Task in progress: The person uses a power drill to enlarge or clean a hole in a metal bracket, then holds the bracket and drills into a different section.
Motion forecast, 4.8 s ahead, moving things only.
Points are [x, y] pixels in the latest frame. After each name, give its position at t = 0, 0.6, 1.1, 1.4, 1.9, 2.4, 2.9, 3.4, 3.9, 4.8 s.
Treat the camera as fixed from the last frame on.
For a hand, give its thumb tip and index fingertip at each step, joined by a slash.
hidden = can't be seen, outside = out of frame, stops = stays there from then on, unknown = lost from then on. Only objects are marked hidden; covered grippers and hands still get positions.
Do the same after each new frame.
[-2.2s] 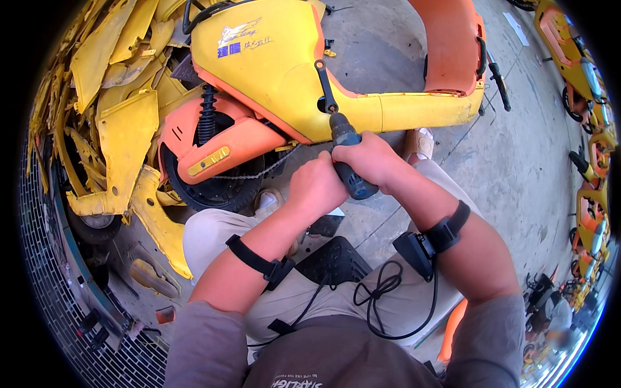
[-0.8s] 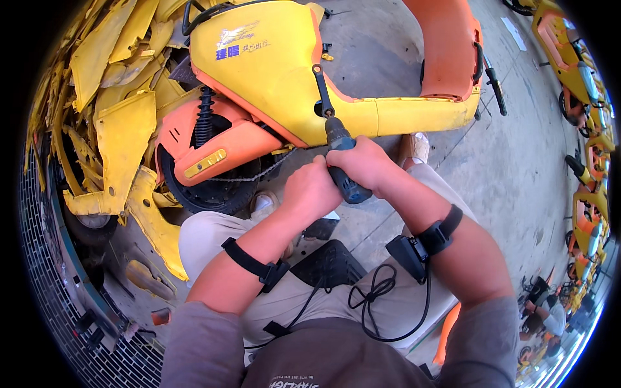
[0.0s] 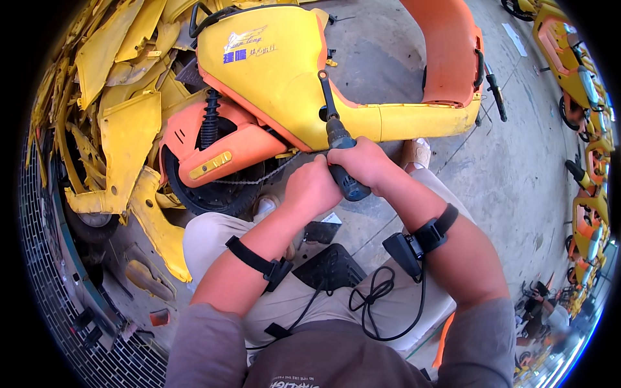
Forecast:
dark teal cordless power drill: [346, 164] [345, 162] [344, 165] [349, 168] [366, 164] [369, 151] [383, 127] [378, 121] [374, 120] [369, 119]
left hand: [341, 182]/[323, 174] [339, 181]/[323, 172] [340, 184]/[323, 174] [343, 185]/[326, 177] [361, 184]/[342, 179] [382, 164]/[368, 165] [409, 167]/[377, 148] [404, 167]/[396, 162] [401, 169]/[392, 163] [392, 173]/[388, 167]
right hand: [330, 156]/[348, 159] [331, 153]/[345, 159] [330, 158]/[342, 163] [334, 159]/[341, 167] [350, 155]/[356, 161] [380, 106]/[371, 125] [367, 131]/[362, 135] [367, 127]/[365, 129] [363, 130]/[363, 127] [356, 129]/[357, 128]

